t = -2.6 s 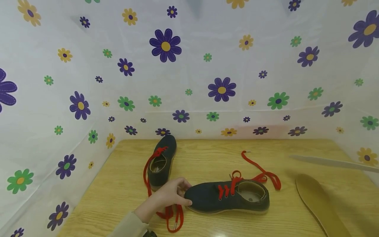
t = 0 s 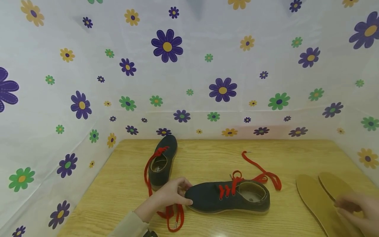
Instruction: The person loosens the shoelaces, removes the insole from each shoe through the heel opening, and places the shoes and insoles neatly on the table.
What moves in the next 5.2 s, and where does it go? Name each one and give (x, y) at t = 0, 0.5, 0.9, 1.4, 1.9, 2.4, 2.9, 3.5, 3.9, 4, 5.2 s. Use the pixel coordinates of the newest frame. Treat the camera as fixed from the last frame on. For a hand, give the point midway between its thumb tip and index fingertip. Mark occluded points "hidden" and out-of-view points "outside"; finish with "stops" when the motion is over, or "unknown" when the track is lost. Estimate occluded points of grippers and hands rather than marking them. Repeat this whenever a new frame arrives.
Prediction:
navy shoe with red laces: (228, 197) (228, 198) (228, 198) (228, 198) (228, 198) (227, 191) (225, 180) (221, 178) (218, 178) (217, 178) (202, 168)
left hand: (186, 191) (186, 190) (186, 190) (186, 190) (186, 189) (186, 175) (187, 158) (188, 154) (192, 156) (193, 157) (189, 158)
right hand: (319, 200) (292, 189) (270, 184) (251, 182) (246, 183) (248, 183) (244, 179) (237, 179) (229, 180) (226, 180) (203, 172)

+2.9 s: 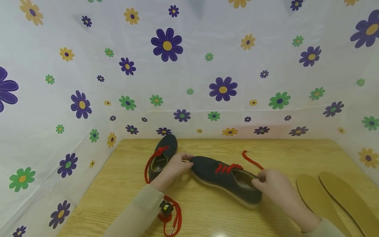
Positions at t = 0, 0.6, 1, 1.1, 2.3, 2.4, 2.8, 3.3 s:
navy shoe with red laces: (226, 180) (222, 177) (218, 177) (217, 177) (202, 167) (201, 167) (197, 165) hidden
right hand: (244, 179) (237, 179) (229, 179) (227, 180) (203, 171) (201, 171) (196, 169) unknown

